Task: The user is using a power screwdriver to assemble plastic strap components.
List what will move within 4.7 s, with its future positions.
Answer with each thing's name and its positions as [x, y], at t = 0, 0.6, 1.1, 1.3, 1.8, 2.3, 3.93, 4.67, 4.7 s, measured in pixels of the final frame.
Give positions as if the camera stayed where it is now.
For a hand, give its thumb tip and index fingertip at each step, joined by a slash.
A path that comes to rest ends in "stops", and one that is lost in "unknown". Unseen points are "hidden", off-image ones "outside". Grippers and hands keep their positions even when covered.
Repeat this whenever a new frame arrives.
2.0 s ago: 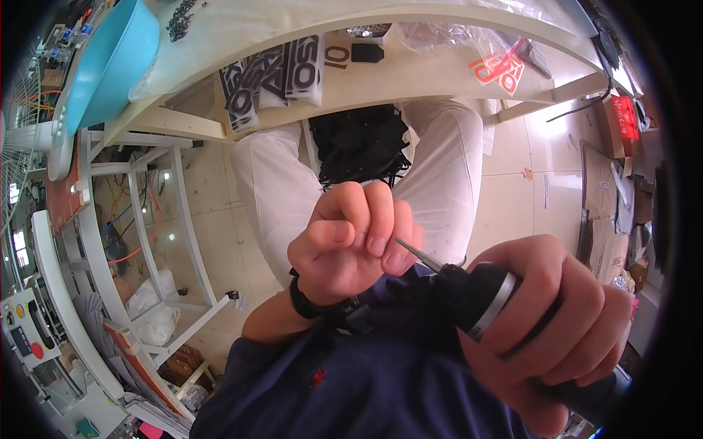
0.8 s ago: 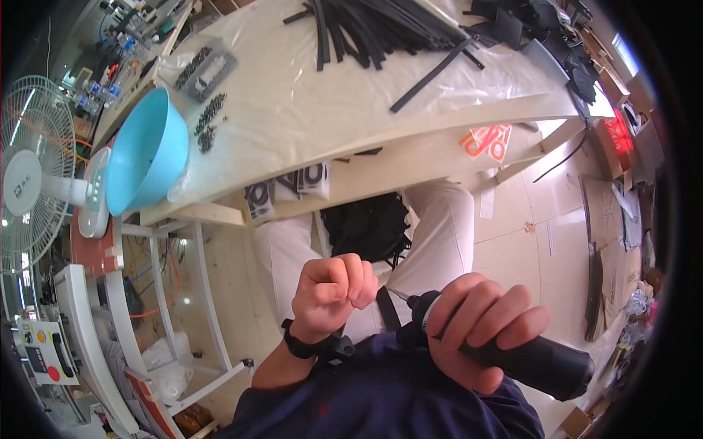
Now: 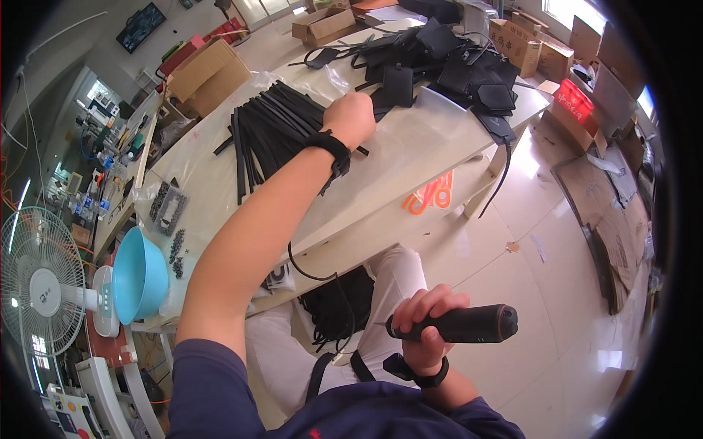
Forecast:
black cordless power screwdriver: [456, 325] [445, 316] [243, 255] [217, 231] [234, 226] [226, 226] [204, 230] [220, 231] [224, 231]
black luggage tag with strap: [377, 104] [315, 214] [284, 233] [280, 234] [272, 241] [268, 241] [265, 242] [267, 235] [266, 235]
left hand: [372, 115]/[362, 114] [281, 229]/[281, 216] [258, 250]/[258, 243] [259, 255]/[258, 248] [261, 261]/[256, 256] [262, 264]/[256, 259] [262, 260]/[253, 262] [259, 259]/[255, 257] [259, 258]/[256, 256]
right hand: [427, 333]/[437, 309] [435, 330]/[443, 296] [229, 262]/[244, 225] [207, 222]/[208, 198] [226, 216]/[213, 201] [213, 212]/[205, 203] [187, 217]/[197, 209] [207, 218]/[208, 209] [209, 217]/[211, 208]

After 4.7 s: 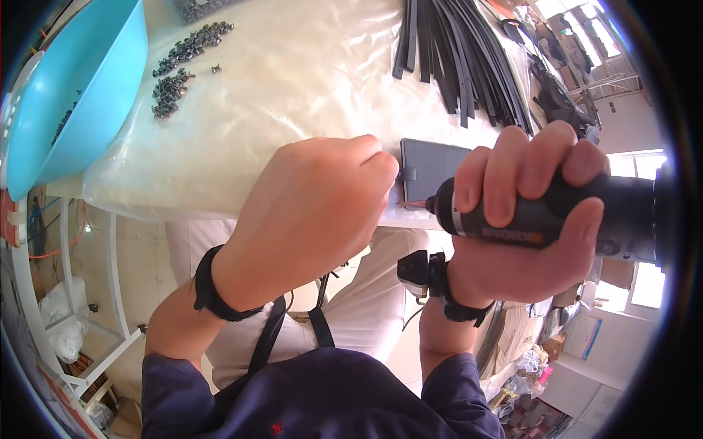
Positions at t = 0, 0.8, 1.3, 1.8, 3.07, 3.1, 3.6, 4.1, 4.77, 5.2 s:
black cordless power screwdriver: [551, 211] [528, 204] [533, 200] [553, 167] [544, 125] [545, 126] [553, 137] [552, 155] [550, 142] [550, 136]
black luggage tag with strap: [432, 173] [421, 166] [417, 167] [420, 208] [422, 208] [421, 208] [419, 211] [415, 210] hidden hidden
left hand: [375, 187]/[375, 181] [366, 182]/[361, 181] [370, 185]/[363, 182] [389, 182]/[378, 177] [389, 181]/[394, 171] [389, 182]/[394, 173] [387, 181]/[393, 171] [380, 171]/[383, 161] [370, 156]/[379, 145] [365, 140]/[376, 138]
right hand: [608, 217]/[578, 162] [558, 203]/[523, 146] [540, 187]/[519, 141] [507, 133]/[501, 111] [469, 117]/[475, 90] [465, 120]/[477, 96] [493, 155]/[472, 84] [495, 153]/[490, 98] [558, 156]/[484, 82] [544, 160]/[471, 77]

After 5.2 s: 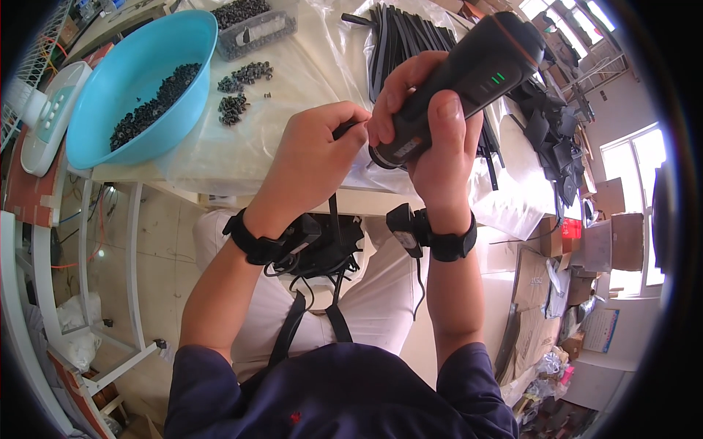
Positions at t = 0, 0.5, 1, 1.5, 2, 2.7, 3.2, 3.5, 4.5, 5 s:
black cordless power screwdriver: [456, 91] [454, 91] [458, 97] [506, 114] [480, 186] [487, 135] [513, 134] [508, 129] [428, 297] [445, 292]
black luggage tag with strap: hidden hidden hidden [410, 154] [412, 149] [401, 111] [426, 146] [435, 167] hidden hidden
left hand: [361, 132]/[369, 132] [376, 128]/[365, 138] [365, 135]/[365, 136] [369, 131]/[373, 131] [366, 121]/[375, 123] [345, 90]/[358, 93] [379, 171]/[384, 153] [386, 188]/[400, 167] [374, 278]/[382, 261] [552, 130]/[540, 120]
right hand: [441, 98]/[410, 75] [441, 98]/[405, 73] [447, 100]/[412, 75] [533, 112]/[487, 77] [454, 194]/[470, 188] [475, 157]/[486, 153] [504, 152]/[510, 148] [500, 151]/[506, 148] [411, 307]/[426, 289] [427, 288]/[433, 290]

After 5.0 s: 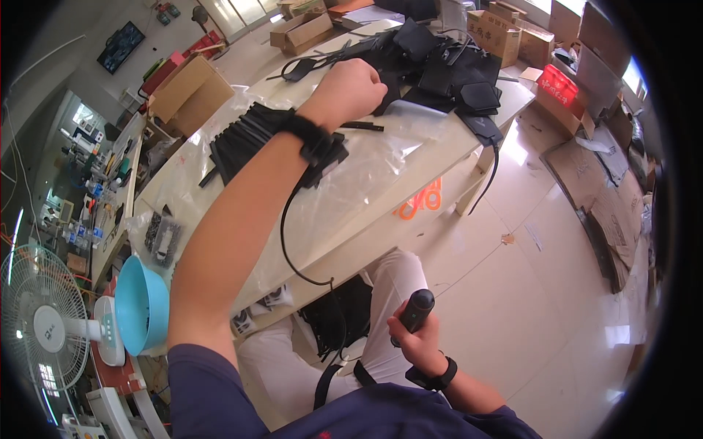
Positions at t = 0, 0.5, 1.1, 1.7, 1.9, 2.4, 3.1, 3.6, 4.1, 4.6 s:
black cordless power screwdriver: [414, 314] [455, 298] [420, 426] [339, 429] [327, 433] outside outside [327, 435] [354, 404] [394, 322]
black luggage tag with strap: [384, 97] [366, 95] [330, 390] [310, 396] [312, 394] [311, 396] [313, 405] [312, 406] [321, 393] [323, 331]
left hand: [384, 88]/[373, 90] [371, 71]/[369, 69] [338, 361]/[344, 340] [325, 378]/[327, 358] [328, 376]/[328, 358] [328, 381]/[329, 363] [328, 383]/[329, 366] [328, 383]/[331, 367] [334, 372]/[334, 356] [324, 338]/[319, 321]
right hand: [390, 322]/[398, 320] [435, 298]/[441, 296] outside/[457, 419] outside/[354, 425] outside/[334, 433] outside/[327, 437] outside outside/[326, 430] [330, 422]/[339, 389] [359, 339]/[375, 313]

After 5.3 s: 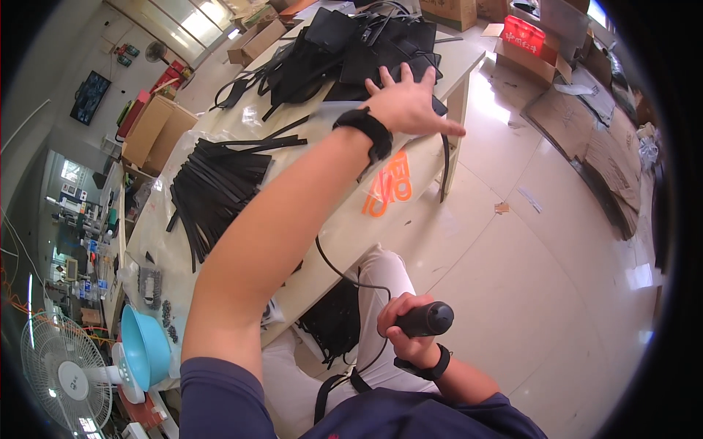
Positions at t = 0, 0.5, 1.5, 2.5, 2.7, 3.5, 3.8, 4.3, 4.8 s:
black cordless power screwdriver: [420, 320] [435, 329] outside outside outside stops
black luggage tag with strap: hidden [434, 65] [291, 408] [285, 421] [283, 422] [284, 425] stops
black luggage tag with stitched border: hidden hidden [275, 372] [263, 381] [262, 382] [272, 383] [273, 383] [278, 383] [286, 384]
left hand: [456, 138]/[426, 69] [415, 85]/[423, 58] [277, 415]/[271, 356] [283, 429]/[257, 371] [281, 430]/[254, 372] [279, 432]/[258, 372] [278, 433]/[261, 372] [282, 433]/[261, 373] [287, 432]/[261, 374]
right hand: [386, 333]/[403, 310] [399, 339]/[416, 319] outside outside outside stops

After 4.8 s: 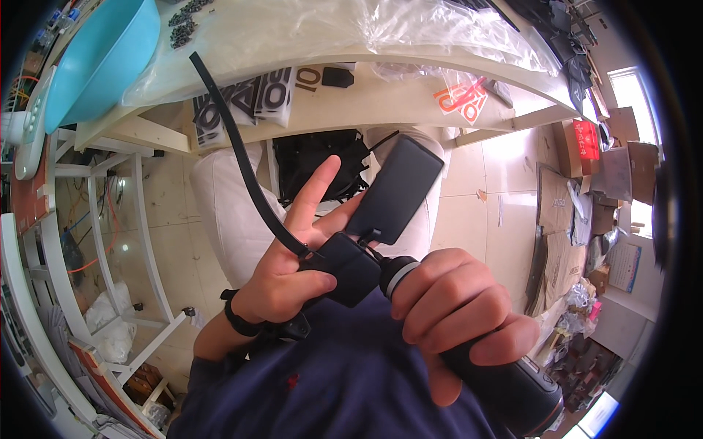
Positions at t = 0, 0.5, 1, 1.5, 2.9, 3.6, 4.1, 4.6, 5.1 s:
black cordless power screwdriver: [471, 339] [480, 346] [463, 352] [463, 350] [452, 342] [448, 342] [486, 315] [501, 268] [504, 234]
black luggage tag with strap: [344, 269] [357, 268] [362, 267] [361, 267] [360, 266] [358, 266] [322, 154] hidden hidden
black luggage tag with stitched border: [395, 191] [407, 210] [411, 213] [415, 214] [418, 216] [419, 218] hidden hidden hidden
left hand: [331, 282]/[326, 161] [347, 277]/[364, 173] [350, 274]/[376, 184] [355, 272]/[387, 203] [355, 263]/[392, 222] [357, 261]/[388, 226] [311, 177]/[304, 150] [292, 158]/[296, 155] [295, 196]/[291, 198]
right hand: [427, 411]/[476, 354] [465, 431]/[509, 372] [503, 422]/[534, 352] [434, 431]/[478, 374] [425, 422]/[468, 367] [419, 421]/[465, 364] [463, 394]/[509, 323] [476, 315]/[499, 254] [482, 251]/[491, 217]

